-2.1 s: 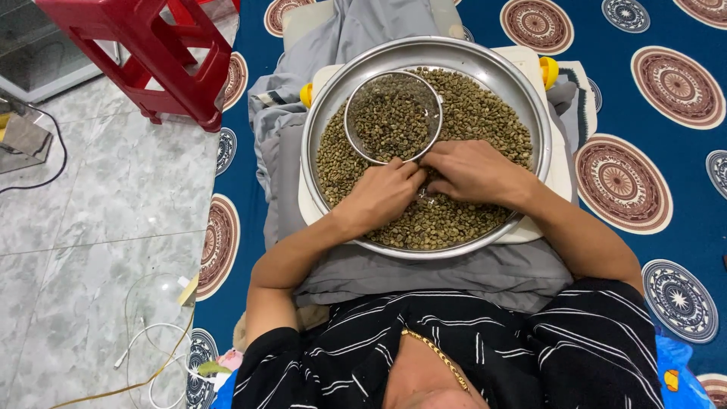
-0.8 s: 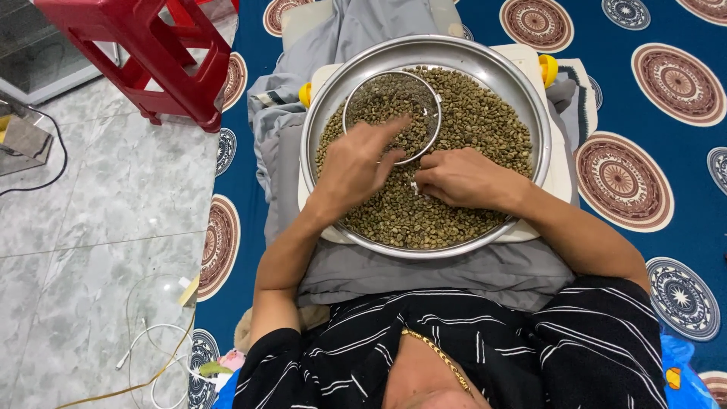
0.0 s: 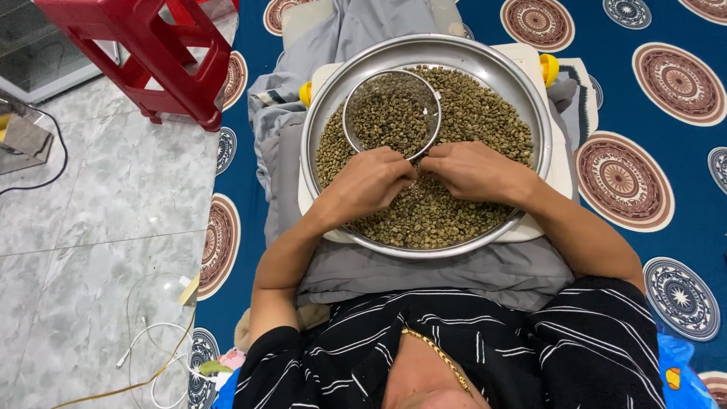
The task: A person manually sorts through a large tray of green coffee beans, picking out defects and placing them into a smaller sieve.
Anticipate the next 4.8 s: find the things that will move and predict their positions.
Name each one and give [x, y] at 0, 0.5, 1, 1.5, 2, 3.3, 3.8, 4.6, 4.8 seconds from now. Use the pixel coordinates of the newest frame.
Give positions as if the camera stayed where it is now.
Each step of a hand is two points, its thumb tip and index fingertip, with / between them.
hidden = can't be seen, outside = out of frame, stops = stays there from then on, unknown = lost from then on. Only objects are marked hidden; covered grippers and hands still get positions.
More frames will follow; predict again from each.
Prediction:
left hand: [405, 177]/[410, 177] [404, 187]/[401, 184] [406, 194]/[409, 187] [401, 178]/[406, 179] [403, 175]/[410, 175] [410, 188]/[409, 186] [405, 184]/[407, 184] [404, 186]/[409, 183] [398, 181]/[405, 180]
right hand: [441, 173]/[433, 172] [424, 185]/[423, 182] [432, 179]/[431, 174] [421, 208]/[417, 194] [431, 180]/[431, 179] [436, 183]/[440, 177] [449, 202]/[449, 197] [431, 189]/[428, 181] [431, 182]/[433, 178]

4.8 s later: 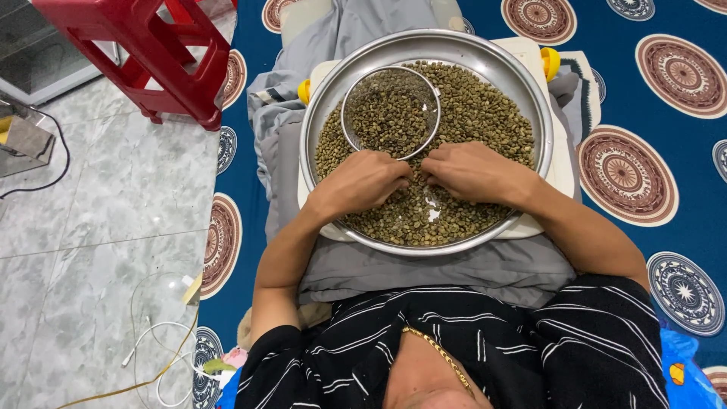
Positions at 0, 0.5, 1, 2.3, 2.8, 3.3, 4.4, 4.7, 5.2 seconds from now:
left hand: [398, 178]/[405, 177] [401, 200]/[405, 189] [403, 188]/[408, 186] [410, 166]/[412, 164] [401, 193]/[404, 187] [406, 186]/[407, 186] [412, 184]/[414, 186] [401, 181]/[404, 180] [422, 196]/[420, 191]
right hand: [431, 178]/[433, 174] [437, 173]/[426, 172] [444, 199]/[438, 195] [427, 167]/[428, 169] [439, 199]/[442, 199] [434, 182]/[428, 181] [453, 163]/[434, 163] [434, 191]/[432, 188] [442, 184]/[447, 180]

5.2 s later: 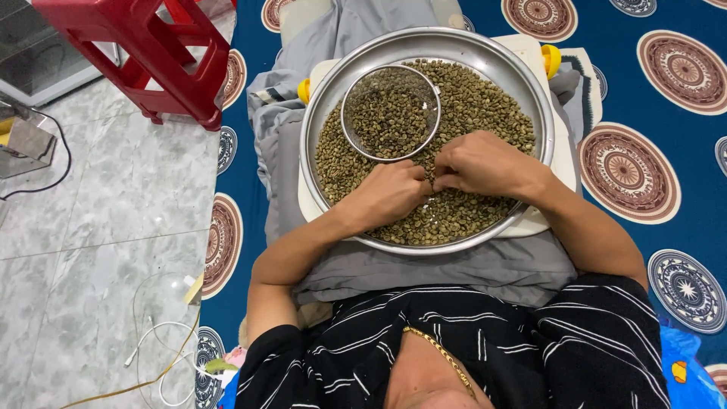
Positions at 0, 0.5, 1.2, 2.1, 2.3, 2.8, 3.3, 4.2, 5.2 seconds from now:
small bunch of defective coffee beans: [436, 182] [416, 116] hidden hidden hidden hidden hidden hidden hidden
left hand: [423, 195]/[421, 190] [414, 169]/[414, 171] [406, 191]/[407, 189] [416, 198]/[415, 196] [419, 195]/[419, 193] [415, 194]/[416, 194] [417, 203]/[423, 199] [412, 189]/[413, 189] [403, 188]/[412, 184]
right hand: [444, 183]/[448, 179] [423, 123]/[423, 124] [436, 173]/[423, 171] [441, 166]/[422, 163] [450, 165]/[432, 163] [448, 165]/[431, 162] [443, 180]/[436, 181] [445, 190]/[442, 191] [467, 203]/[462, 199]

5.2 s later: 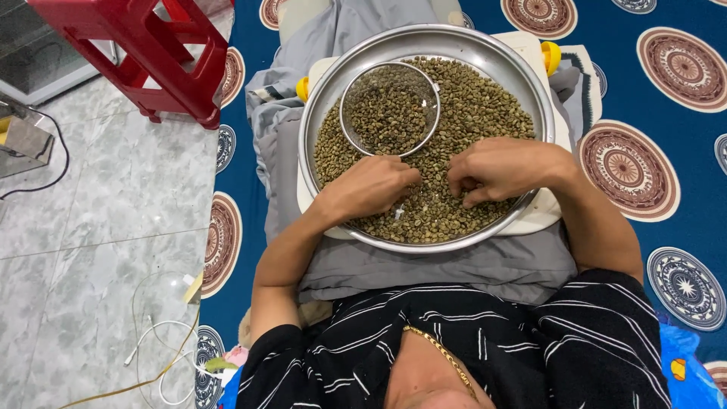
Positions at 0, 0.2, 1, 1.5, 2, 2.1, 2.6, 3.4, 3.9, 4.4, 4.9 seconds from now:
defective coffee bean: [417, 184] [417, 185] [413, 137] hidden hidden hidden hidden hidden hidden hidden hidden
small bunch of defective coffee beans: hidden hidden [440, 197] [435, 172] [439, 175] [437, 175] [410, 102] hidden hidden hidden hidden
left hand: [403, 186]/[412, 182] [408, 184]/[414, 186] [410, 142]/[410, 142] [404, 192]/[412, 185] [414, 185]/[409, 186] [417, 184]/[411, 186] [399, 173]/[394, 172] [398, 181]/[404, 179] [394, 191]/[404, 186] [409, 194]/[416, 193] [399, 136]/[399, 135]
right hand: [468, 201]/[462, 197] [460, 204]/[460, 199] [449, 203]/[445, 201] [446, 172]/[445, 176] [444, 175]/[447, 178] [443, 175]/[448, 177] [410, 111]/[415, 88] [439, 170]/[435, 169] [435, 173]/[435, 171] [436, 172]/[434, 168] [432, 169]/[431, 166]

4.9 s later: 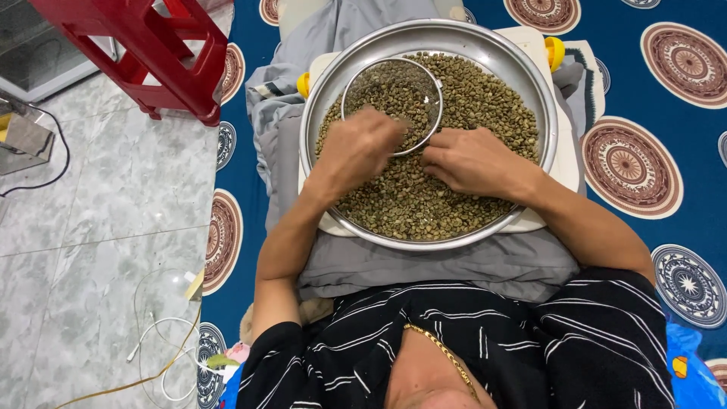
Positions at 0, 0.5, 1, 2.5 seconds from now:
left hand: [398, 132]/[398, 131] [396, 185]/[398, 182] [390, 125]/[404, 114] [404, 175]/[406, 176]
right hand: [432, 165]/[431, 162] [422, 185]/[418, 180] [426, 172]/[431, 168] [436, 164]/[440, 161]

